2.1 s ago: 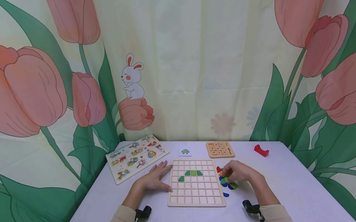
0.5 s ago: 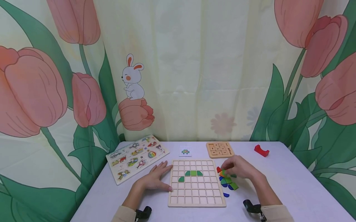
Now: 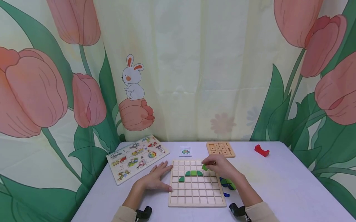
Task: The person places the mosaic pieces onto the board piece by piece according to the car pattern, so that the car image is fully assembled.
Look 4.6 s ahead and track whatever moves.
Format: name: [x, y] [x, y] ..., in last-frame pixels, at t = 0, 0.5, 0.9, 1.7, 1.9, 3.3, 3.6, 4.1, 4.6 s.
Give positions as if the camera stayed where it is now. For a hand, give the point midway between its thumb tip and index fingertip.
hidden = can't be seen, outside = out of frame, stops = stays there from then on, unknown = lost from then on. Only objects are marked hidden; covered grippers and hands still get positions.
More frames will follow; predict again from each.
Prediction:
light green square tile: [205, 168] [192, 167] [189, 169] [188, 177] stops
right hand: [206, 167] [193, 166] [189, 168] [188, 176] [188, 177] [187, 181] [187, 181] [189, 180] [196, 171]

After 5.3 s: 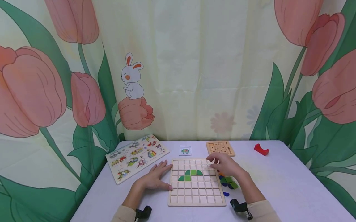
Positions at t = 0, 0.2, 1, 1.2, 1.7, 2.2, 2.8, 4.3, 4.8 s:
right hand: [210, 164] [215, 163] [223, 171] [223, 173] [223, 175] stops

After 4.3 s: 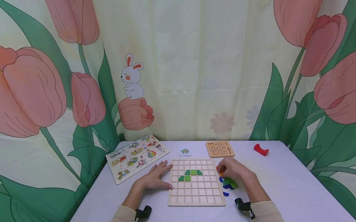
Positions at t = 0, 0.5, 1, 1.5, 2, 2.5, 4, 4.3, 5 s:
orange square tile: [221, 174] [221, 173] [220, 173] [210, 160] [203, 163] [195, 163] [194, 177] stops
right hand: [222, 176] [222, 177] [221, 174] [210, 160] [203, 163] [196, 164] [194, 177] stops

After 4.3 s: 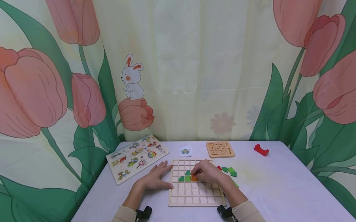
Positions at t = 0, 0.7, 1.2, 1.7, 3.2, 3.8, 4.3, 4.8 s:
right hand: [195, 178] [193, 180] [193, 181] [194, 178] [216, 163] [219, 168] [220, 171] [221, 171]

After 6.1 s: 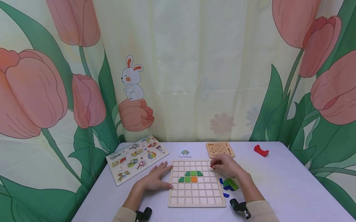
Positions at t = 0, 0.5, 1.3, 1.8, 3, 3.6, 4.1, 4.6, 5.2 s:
red quarter-circle tile: [213, 166] [206, 167] [203, 167] [200, 172] [200, 179] stops
right hand: [214, 167] [206, 167] [202, 168] [199, 173] [199, 179] [200, 181] [200, 181] [204, 172] [219, 163]

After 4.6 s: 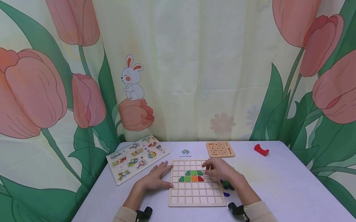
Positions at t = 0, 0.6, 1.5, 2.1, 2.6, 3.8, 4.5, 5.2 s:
dark green quarter-circle tile: [226, 169] [226, 169] [226, 169] [224, 170] [224, 170] [215, 166] [208, 170] [207, 178]
right hand: [205, 171] [219, 163] [226, 170] [224, 172] [224, 173] [213, 167] [207, 172] [206, 177]

